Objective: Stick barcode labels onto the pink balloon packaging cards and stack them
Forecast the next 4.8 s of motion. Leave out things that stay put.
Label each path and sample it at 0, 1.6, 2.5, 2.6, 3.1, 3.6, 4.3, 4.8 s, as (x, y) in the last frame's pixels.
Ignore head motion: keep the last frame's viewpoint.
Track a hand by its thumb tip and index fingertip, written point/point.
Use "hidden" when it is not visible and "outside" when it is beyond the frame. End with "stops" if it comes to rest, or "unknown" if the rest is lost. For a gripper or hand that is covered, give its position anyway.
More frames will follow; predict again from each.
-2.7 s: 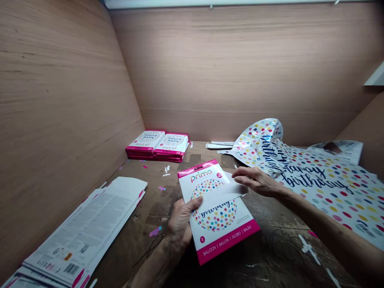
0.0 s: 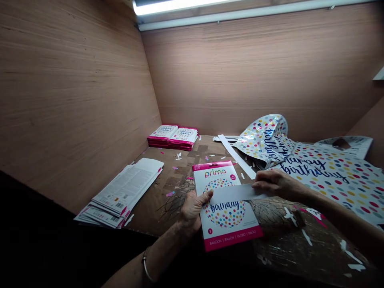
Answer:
bundle of pink balloon packaging cards: (224, 205) (229, 215) (218, 209) (219, 210) (235, 211) (262, 200) (251, 215) (248, 216)
white paper strip: (233, 194) (230, 198) (222, 198) (224, 200) (236, 206) (262, 194) (249, 206) (242, 201)
left hand: (216, 192)/(216, 187) (217, 199)/(219, 189) (209, 196)/(211, 192) (210, 197)/(210, 192) (230, 200)/(230, 196) (223, 191)/(224, 197) (233, 197)/(229, 207) (232, 208)/(234, 209)

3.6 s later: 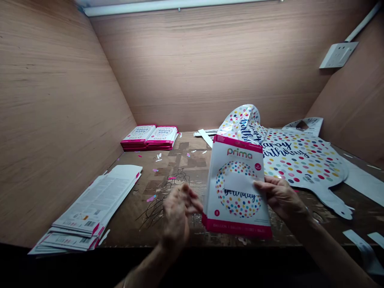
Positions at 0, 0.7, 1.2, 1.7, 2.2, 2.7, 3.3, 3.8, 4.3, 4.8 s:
bundle of pink balloon packaging cards: (238, 189) (231, 204) (229, 206) (229, 208) stops
white paper strip: (238, 183) (229, 197) (222, 193) (222, 195) (222, 199) (222, 197) (224, 197) (219, 196) (216, 196) (220, 196)
left hand: (199, 188)/(202, 193) (214, 191)/(210, 201) (214, 201)/(215, 202) (211, 200)/(214, 203) (218, 214)/(219, 197) (224, 235)/(220, 193) unknown
right hand: (252, 183)/(247, 179) (239, 198)/(246, 207) (239, 205)/(228, 198) (235, 213)/(226, 200) (235, 213)/(226, 202) (236, 214)/(226, 202) (236, 215)/(227, 205) (237, 215)/(226, 201) (236, 216)/(226, 201) (233, 213)/(224, 204)

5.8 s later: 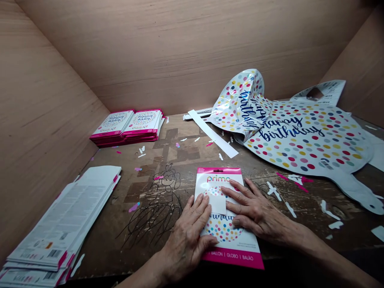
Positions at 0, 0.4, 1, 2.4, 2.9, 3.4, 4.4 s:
bundle of pink balloon packaging cards: (224, 214) (223, 215) (224, 215) (224, 210) (225, 210) (229, 208) (223, 205)
white paper strip: (218, 205) (217, 206) (225, 207) (227, 204) (226, 205) (230, 202) (227, 200)
left hand: (214, 241)/(214, 207) (219, 254)/(214, 209) (233, 272)/(222, 212) (228, 259)/(229, 212) (228, 256)/(233, 213) (213, 228)/(226, 208) (212, 228)/(223, 206)
right hand: (233, 223)/(223, 209) (231, 227)/(223, 210) (242, 228)/(229, 207) (240, 229)/(225, 211) (239, 227)/(224, 209) (260, 229)/(249, 207) outside

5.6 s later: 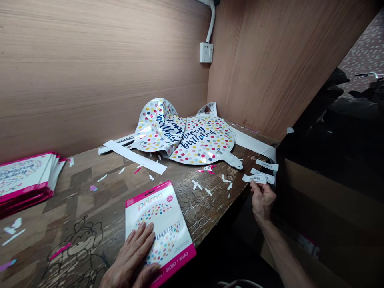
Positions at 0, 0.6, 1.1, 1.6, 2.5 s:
bundle of pink balloon packaging cards: (158, 230) (159, 239) (159, 245) stops
white paper strip: (161, 222) (163, 229) (155, 237) (151, 243) (155, 237)
barcode label: (254, 179) (172, 226) (141, 247) (144, 244) (150, 239)
left hand: (153, 267)/(155, 233) (159, 273)/(159, 237) (160, 277)/(160, 255) (159, 279)/(160, 252) (161, 279)/(156, 236)
right hand: (253, 181)/(253, 181) (189, 211)/(193, 213) (168, 232)/(165, 232) (165, 230)/(166, 227) (167, 233)/(170, 224)

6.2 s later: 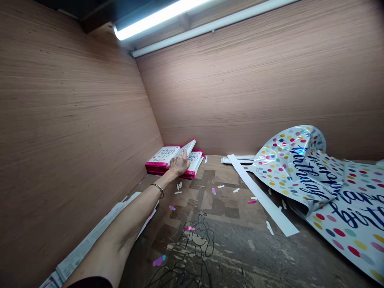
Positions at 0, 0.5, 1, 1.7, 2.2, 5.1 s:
bundle of pink balloon packaging cards: (187, 150) (181, 147) (187, 169) hidden (269, 269) outside
left hand: (189, 161)/(185, 157) (176, 152)/(173, 152) (168, 177)/(174, 179) outside (198, 180)/(194, 168) (237, 278)/(238, 252)

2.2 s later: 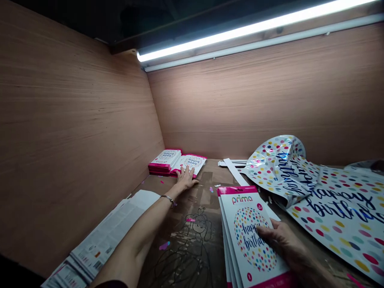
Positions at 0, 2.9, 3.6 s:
bundle of pink balloon packaging cards: (253, 238) (237, 250) (224, 229)
left hand: (197, 180)/(193, 169) (230, 242)/(231, 228) (214, 228)/(217, 223)
right hand: (256, 227)/(246, 219) (244, 249)/(242, 233) unknown

